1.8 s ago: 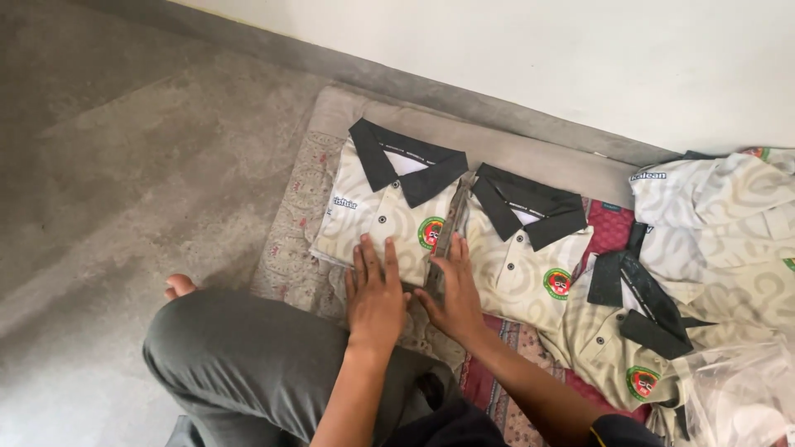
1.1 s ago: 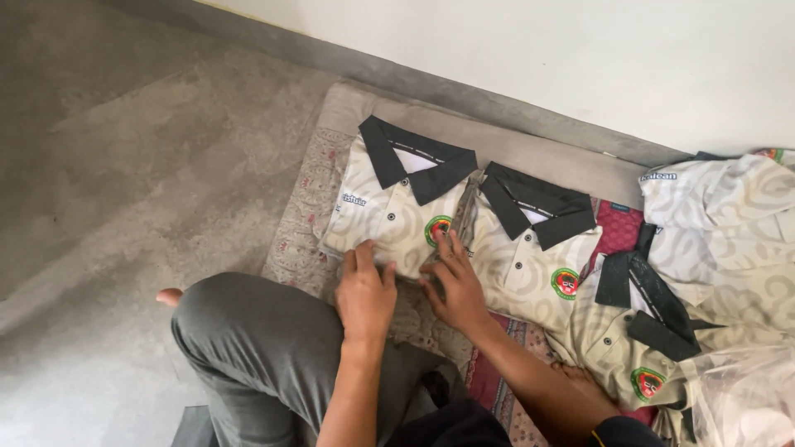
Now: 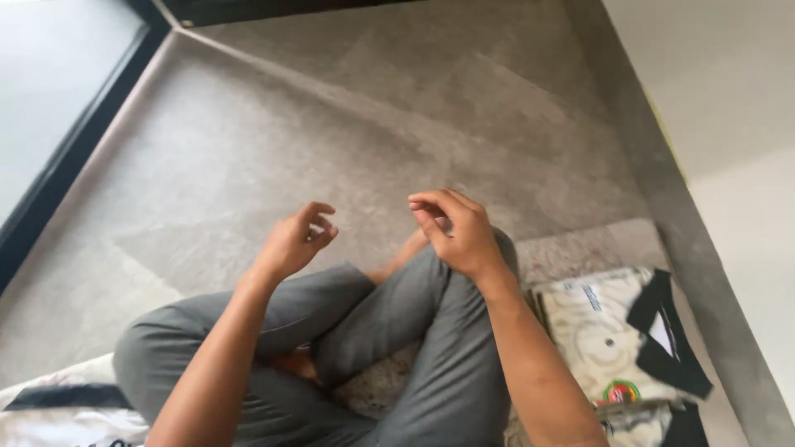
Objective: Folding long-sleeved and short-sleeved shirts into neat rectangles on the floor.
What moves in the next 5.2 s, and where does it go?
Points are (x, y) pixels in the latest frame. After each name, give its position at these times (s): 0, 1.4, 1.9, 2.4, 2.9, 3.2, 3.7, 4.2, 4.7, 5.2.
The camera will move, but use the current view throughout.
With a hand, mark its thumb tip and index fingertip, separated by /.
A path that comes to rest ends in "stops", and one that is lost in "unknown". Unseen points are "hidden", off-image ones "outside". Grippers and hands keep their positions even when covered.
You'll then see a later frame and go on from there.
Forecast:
left hand: (330, 235)/(329, 213) outside outside outside outside outside outside outside outside outside
right hand: (415, 214)/(410, 200) outside outside outside outside outside outside outside outside outside

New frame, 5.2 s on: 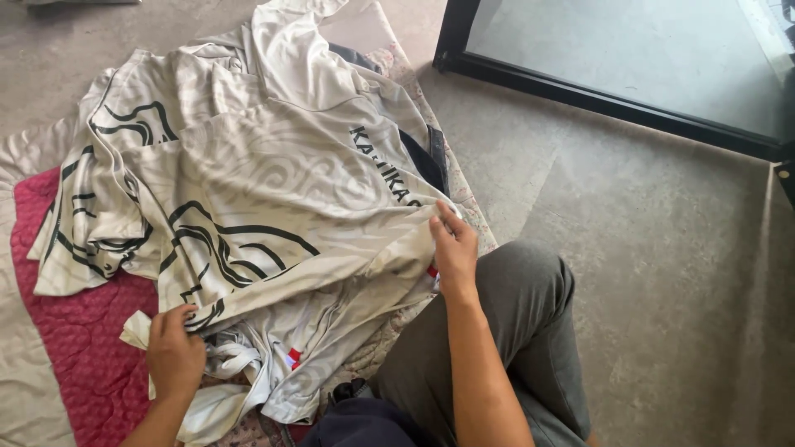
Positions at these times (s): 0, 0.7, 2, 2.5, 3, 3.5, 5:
white long-sleeved shirt with black line art: (286, 205) (294, 197) (654, 332) (635, 400) (638, 398) (698, 434) (691, 417)
left hand: (187, 342)/(193, 308) (190, 335)/(189, 315) (569, 253)/(569, 249) (590, 330)/(586, 322) (564, 328)/(605, 331) (612, 309)/(614, 314) (582, 330)/(618, 314)
right hand: (433, 221)/(438, 202) (445, 218)/(459, 198) outside outside outside/(675, 414) outside outside

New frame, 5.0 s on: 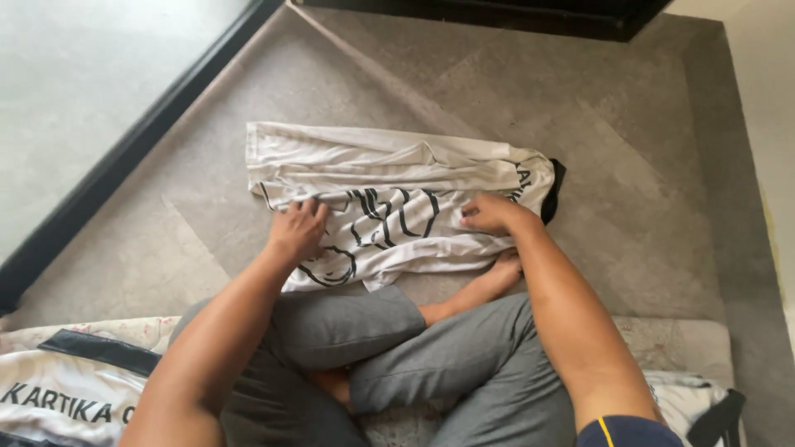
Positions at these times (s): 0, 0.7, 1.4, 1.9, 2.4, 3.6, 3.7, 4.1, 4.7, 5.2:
white long-sleeved shirt with black line art: (410, 205) (396, 201) (401, 159) (412, 163) (423, 189) (412, 159) (412, 156) (412, 168) (441, 170) (434, 170)
left hand: (323, 254)/(317, 215) (335, 247)/(328, 206) (334, 240)/(343, 209) (347, 225)/(346, 212) (314, 273)/(323, 261) (335, 131)/(320, 81) (344, 140)/(339, 90) (315, 223)/(321, 161) (347, 291)/(358, 248) (356, 284)/(358, 254)
right hand: (463, 222)/(465, 215) (466, 207)/(466, 208) (479, 203)/(483, 202) (524, 221)/(554, 195) (566, 235)/(557, 223) (482, 113)/(497, 96) (475, 121)/(488, 96) (504, 227)/(507, 181) (546, 251)/(558, 236) (536, 247)/(576, 218)

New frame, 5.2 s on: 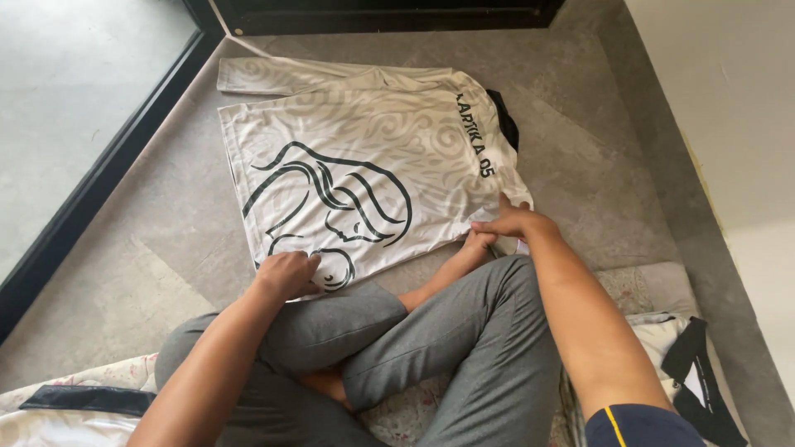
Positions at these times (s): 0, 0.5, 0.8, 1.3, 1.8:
left hand: (313, 289)/(311, 262) (294, 274)/(291, 270) (294, 259)/(286, 249) (258, 253)/(262, 242) (227, 236)/(227, 230)
right hand: (469, 226)/(502, 196) (488, 228)/(502, 210) (504, 200)/(506, 188) (469, 234)/(488, 202) (515, 180)/(522, 154)

